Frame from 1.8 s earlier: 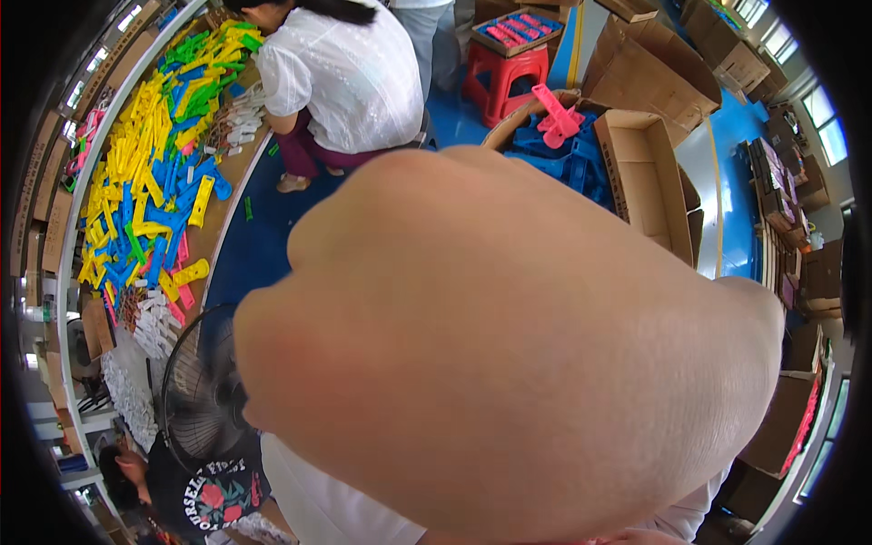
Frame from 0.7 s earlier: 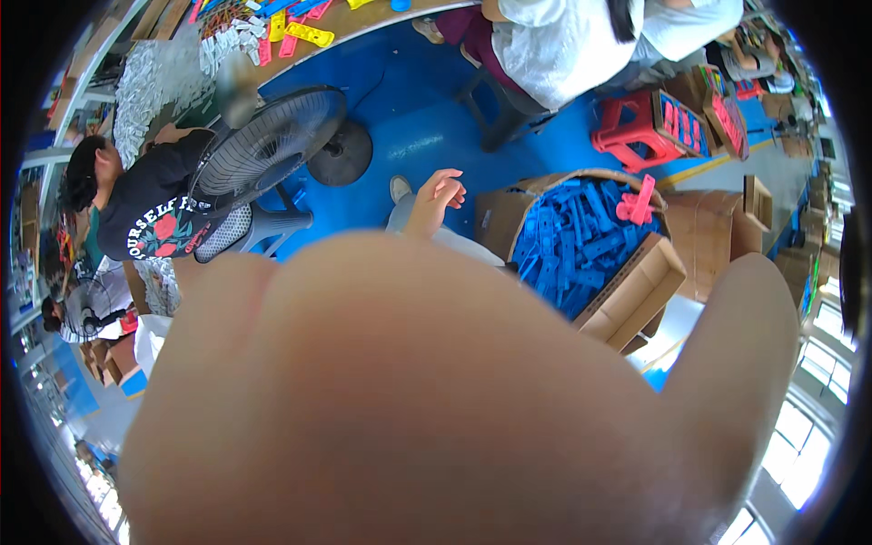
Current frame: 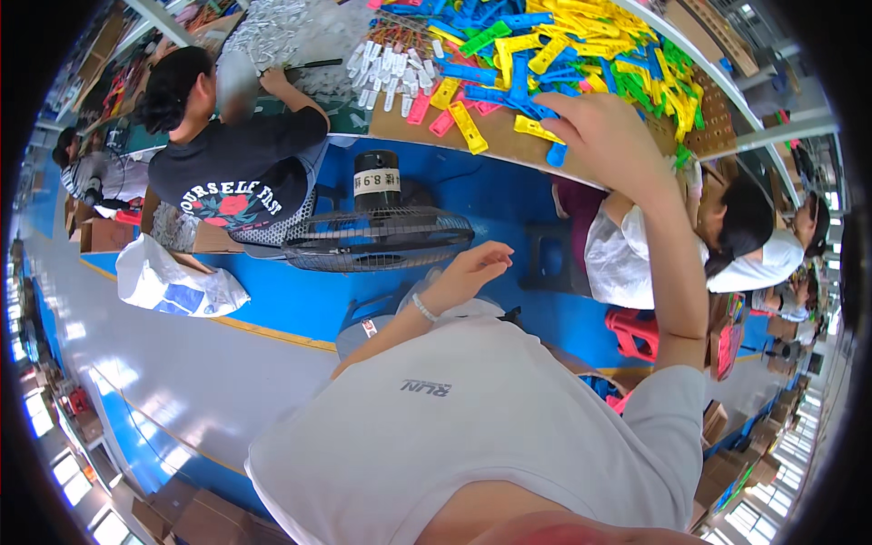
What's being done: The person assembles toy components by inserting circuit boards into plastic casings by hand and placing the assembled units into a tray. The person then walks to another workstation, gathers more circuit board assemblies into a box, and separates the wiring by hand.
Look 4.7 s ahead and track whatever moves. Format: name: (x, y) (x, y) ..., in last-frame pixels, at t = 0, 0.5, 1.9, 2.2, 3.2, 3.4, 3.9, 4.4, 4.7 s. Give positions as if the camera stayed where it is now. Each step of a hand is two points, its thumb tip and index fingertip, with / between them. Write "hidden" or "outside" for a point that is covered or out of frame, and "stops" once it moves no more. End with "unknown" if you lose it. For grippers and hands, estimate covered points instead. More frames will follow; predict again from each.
bundle of wired circuit boards: (395, 52) (395, 52) (382, 75) (381, 76) (359, 49) (361, 28) (423, 18) (666, 210) (720, 394)
left hand: (502, 267)/(511, 256) (460, 227)/(461, 196) (437, 172)/(432, 163) (437, 174)/(429, 163) (439, 206)/(429, 189) (436, 215)/(428, 198) (452, 230)/(457, 211) (556, 296)/(568, 293) (577, 327)/(583, 328)
right hand: (550, 125)/(544, 107) (413, 34)/(415, 27) (385, 70)/(373, 48) (385, 70)/(372, 50) (364, 36)/(349, 12) (371, 18)/outside (442, 8)/outside (670, 188)/(693, 150) (716, 399)/(758, 392)

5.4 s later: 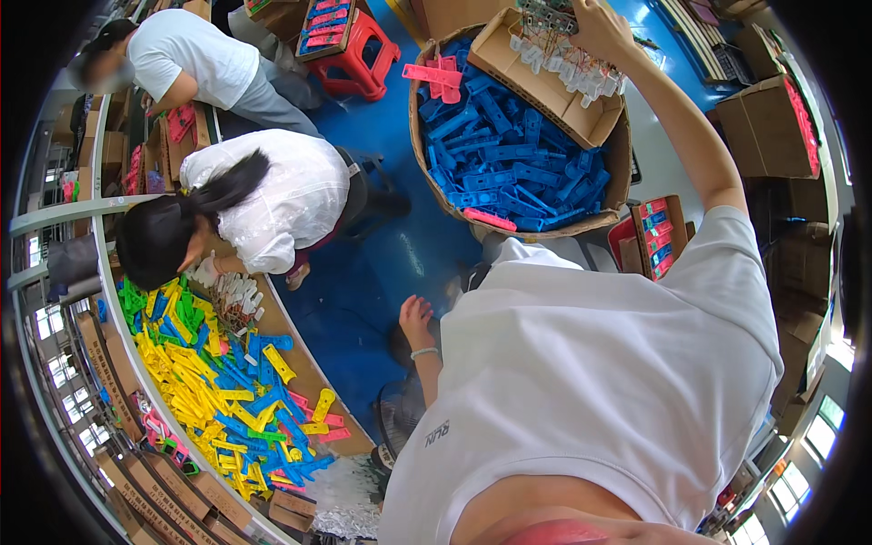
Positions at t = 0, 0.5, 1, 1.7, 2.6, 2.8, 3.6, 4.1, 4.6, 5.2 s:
shallow cardboard tray: (548, 79) (548, 79) (548, 79) (548, 79) (549, 79) (540, 83) (520, 169) stops
bundle of wired circuit boards: (561, 44) (524, 46) (528, 60) (528, 60) (528, 60) (528, 60) (528, 60) (511, 179) (539, 212) (539, 212)
circuit board strip with wires: hidden hidden (551, 45) (551, 45) (551, 45) (551, 45) hidden hidden (501, 105) (486, 144)
left hand: (416, 301)/(415, 295) (423, 303)/(420, 297) (438, 223)/(438, 217) (489, 211)/(488, 206) (495, 217)/(490, 208) (493, 217)/(490, 207) (499, 207)/(493, 198) (501, 181)/(497, 169) (514, 131)/(510, 127) (481, 174)/(477, 166)
right hand: (579, 35)/outside (524, 55)/(520, 25) (551, 96)/(550, 75) (548, 348)/(549, 346) (564, 126)/(570, 108) (553, 134)/(553, 132) (547, 187)/(543, 180) (527, 160)/(523, 153) (546, 149)/(545, 129) (527, 168)/(526, 157)

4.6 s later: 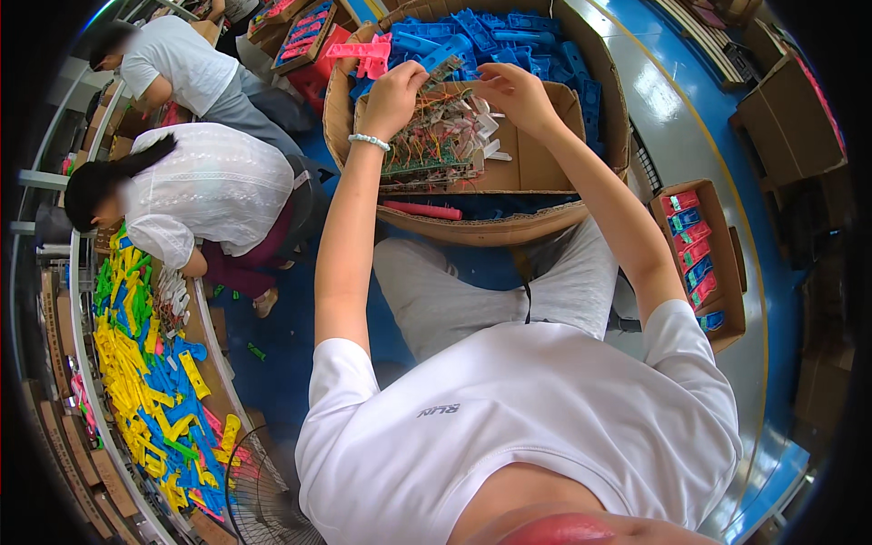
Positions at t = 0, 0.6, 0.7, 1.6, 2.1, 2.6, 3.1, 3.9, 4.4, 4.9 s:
circuit board strip with wires: (441, 75) (423, 123) (416, 119) (383, 67) (428, 48) (505, 74) (529, 85) (510, 91) (497, 116) (496, 114)
small wired circuit board: hidden hidden hidden hidden hidden hidden hidden (531, 88) (551, 105) (527, 106)
left hand: (427, 75)/(423, 74) (396, 145)/(393, 136) (386, 133)/(383, 130) (383, 90)/(370, 80) (411, 74)/(408, 50) (514, 85)/(511, 59) (535, 89)/(533, 88) (512, 88)/(521, 86) (512, 96)/(517, 87) (513, 91)/(509, 73)
right hand: (476, 92)/(475, 69) (450, 121)/(445, 106) (445, 111)/(441, 98) (457, 81)/(454, 82) (495, 36)/(482, 25) (549, 63)/(539, 49) (561, 75)/(552, 66) (541, 83)/(532, 75) (559, 99)/(553, 87) (528, 109)/(523, 95)

